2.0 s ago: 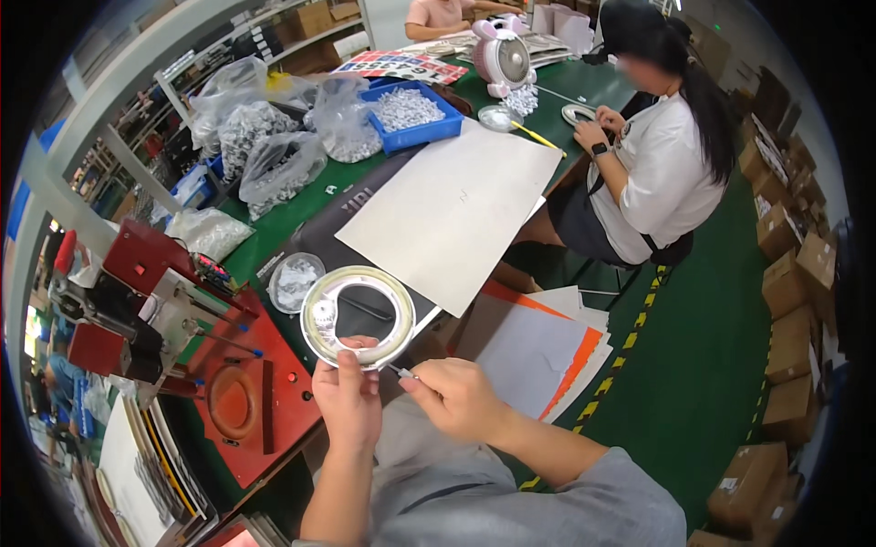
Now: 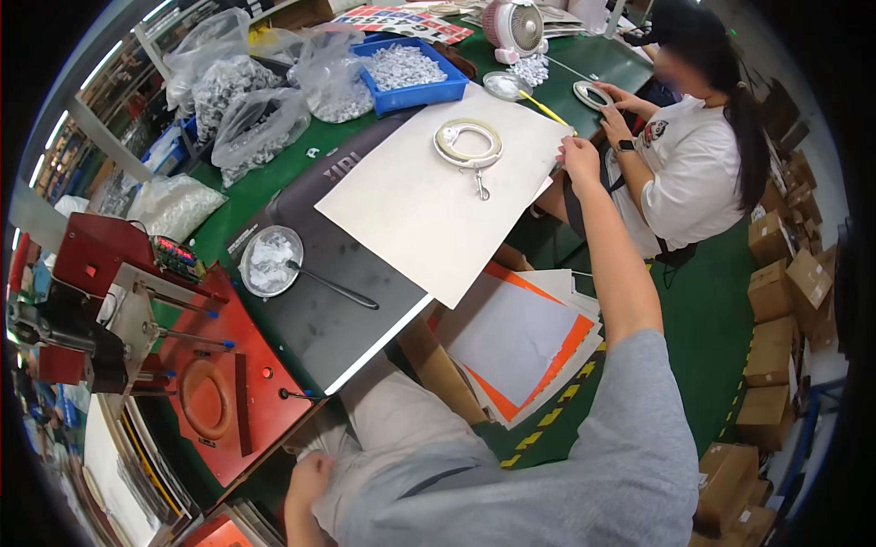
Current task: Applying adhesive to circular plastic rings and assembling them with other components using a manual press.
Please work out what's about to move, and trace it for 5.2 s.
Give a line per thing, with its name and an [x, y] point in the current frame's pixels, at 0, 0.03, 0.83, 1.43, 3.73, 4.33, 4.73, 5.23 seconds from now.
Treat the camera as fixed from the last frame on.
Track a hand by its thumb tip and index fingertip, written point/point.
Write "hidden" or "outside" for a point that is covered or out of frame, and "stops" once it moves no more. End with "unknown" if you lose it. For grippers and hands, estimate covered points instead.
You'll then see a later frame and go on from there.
white ring assembly with metal clasp: [593, 96] [593, 96] [593, 96] [593, 96] [362, 355] [259, 367] [246, 350] [251, 351]
left hand: [324, 456]/[321, 461] [331, 459]/[325, 464] [350, 444]/[338, 451] [344, 449]/[334, 457] [289, 474]/[280, 441] [206, 433]/[211, 417] [195, 411]/[190, 417] [201, 419]/[200, 424]
right hand: [559, 137]/[557, 142] [563, 137]/[560, 142] [580, 136]/[571, 138] [568, 126]/[568, 131] [317, 417]/[321, 412] [258, 443]/[234, 433] [239, 426]/[222, 416] [242, 423]/[229, 415]

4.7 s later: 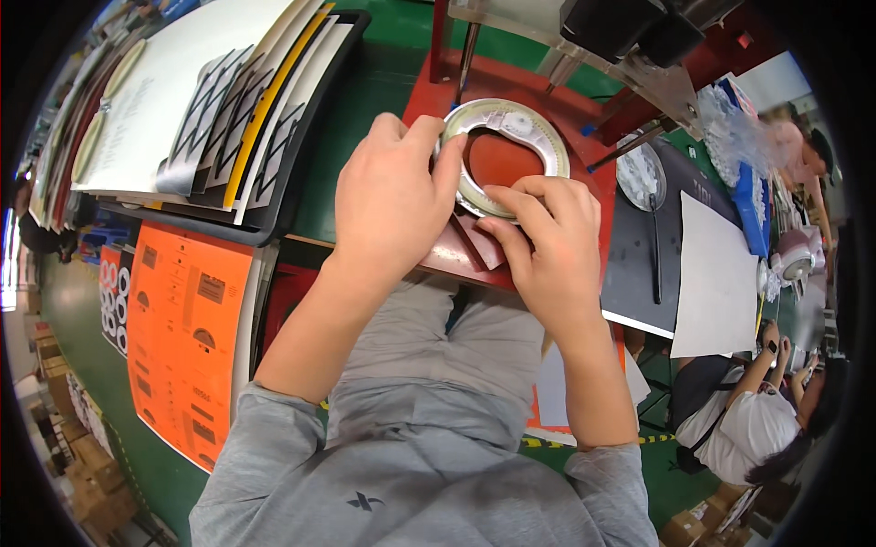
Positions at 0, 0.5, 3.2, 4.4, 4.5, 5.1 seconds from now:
white ring assembly with metal clasp: [504, 159] [505, 163] [525, 160] [525, 159] [524, 156] [513, 162]
left hand: [463, 145]/[432, 137] [465, 163]/[440, 159] [544, 197]/[529, 146] [539, 187]/[529, 145] [535, 187]/[525, 146] [396, 177]/[392, 149]

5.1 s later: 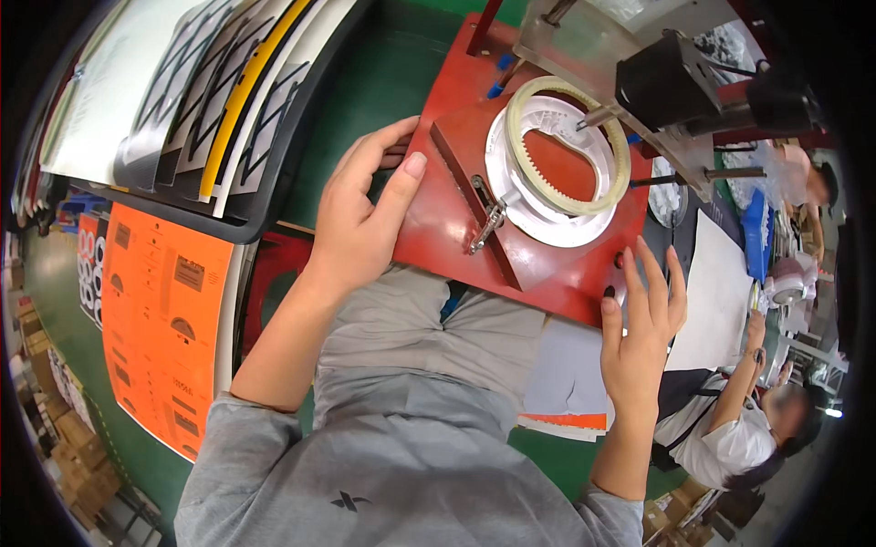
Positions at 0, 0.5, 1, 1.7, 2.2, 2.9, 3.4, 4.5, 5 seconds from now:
left hand: [419, 161]/[414, 125] [421, 163]/[416, 128] [518, 214]/[536, 194] [500, 202]/[510, 191] [493, 204]/[506, 196] [465, 229]/[512, 206] [473, 225]/[508, 194] [516, 143]/[534, 131] [519, 149]/[529, 134]
right hand: [609, 301]/[627, 256] [647, 282]/[656, 246] [598, 221]/[602, 188] [574, 214]/[575, 190] [572, 213]/[576, 191] [569, 222]/[573, 197] [549, 233]/[555, 206] [554, 237]/[548, 204] [561, 236]/[570, 195]

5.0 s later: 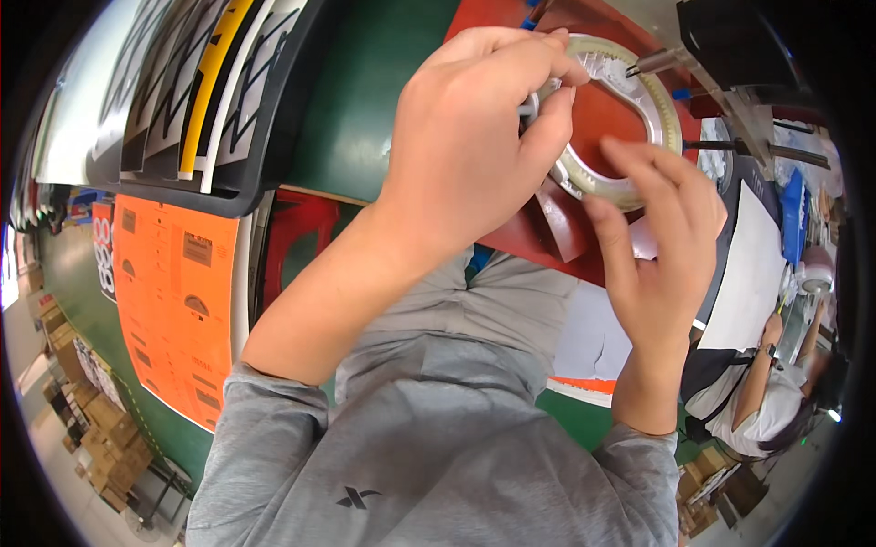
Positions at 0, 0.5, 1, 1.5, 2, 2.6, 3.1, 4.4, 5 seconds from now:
white ring assembly with metal clasp: [608, 120] [601, 119] [653, 161] [657, 159] [746, 347] [751, 528] hidden hidden [795, 415]
left hand: [559, 91]/[572, 74] [564, 90]/[566, 74] [578, 90]/[542, 32] [544, 82]/[505, 48] [603, 101]/[563, 121] [651, 264]/[631, 225] [631, 262]/[621, 226] [632, 276]/[616, 240] [688, 348]/[697, 320]
right hand: [607, 195]/[619, 148] [593, 103]/[646, 73] unknown

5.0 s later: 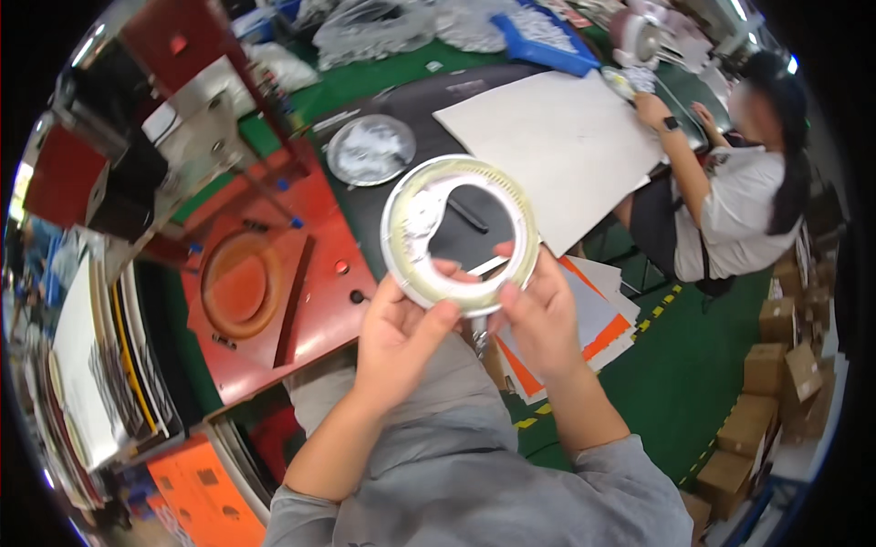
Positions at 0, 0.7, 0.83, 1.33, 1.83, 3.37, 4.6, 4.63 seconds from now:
white ring assembly with metal clasp: [458, 235] [624, 138] [622, 135] [600, 142] hidden hidden hidden hidden
large orange printed sheet with plain back: [208, 495] [208, 495] [208, 495] [208, 495] [208, 495] [296, 465] [567, 334] [573, 329]
left hand: [450, 307]/[447, 277] [466, 381]/[464, 371] [463, 385]/[461, 376] [395, 412]/[388, 381] [212, 475]/[213, 472] unknown
right hand: [505, 282]/[502, 244] [615, 140]/[613, 157] [614, 143]/[615, 166] [362, 399]/[351, 412] [347, 425]/[338, 430] [515, 319]/[493, 292] [617, 365]/[617, 365] [614, 364]/[613, 365]

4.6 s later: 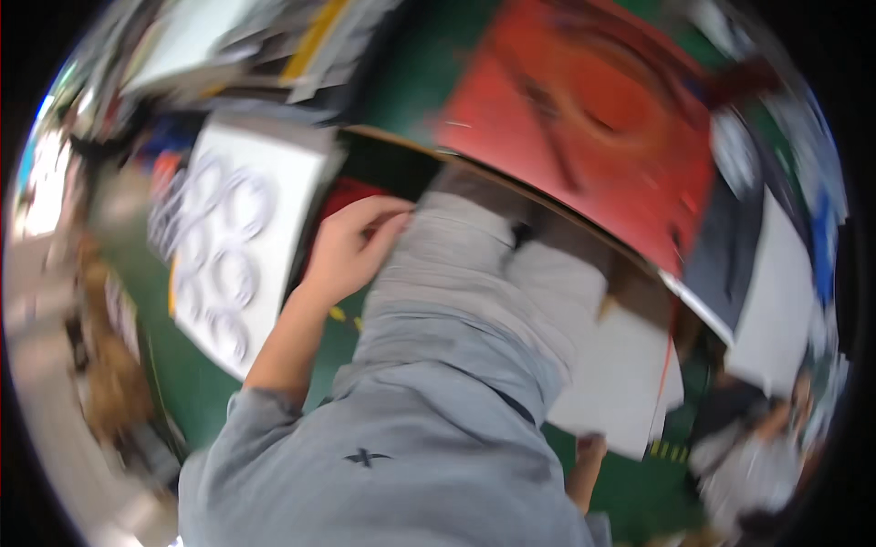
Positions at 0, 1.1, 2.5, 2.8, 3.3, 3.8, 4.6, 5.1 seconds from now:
large orange printed sheet with plain back: [613, 376] [616, 362] stops
white plastic ring housing: hidden [288, 221] [586, 87] stops
yellowish toothed ring with grey strap and clasp: hidden hidden [127, 77] [152, 64] [305, 224] [449, 264] [590, 288] [589, 259]
left hand: [393, 224]/[396, 211] [246, 205]/[251, 177] [155, 45]/[145, 39] [172, 58]/[157, 73] [338, 248]/[272, 249] [440, 209]/[445, 248] [494, 252]/[520, 239] [514, 245]/[537, 209]
right hand: [604, 431]/[602, 430] [584, 392]/[577, 402] [458, 289]/[452, 266] [459, 303]/[453, 286] [376, 367]/[360, 354] [426, 320]/[427, 307] [687, 293]/[629, 326] [715, 267]/[683, 252]

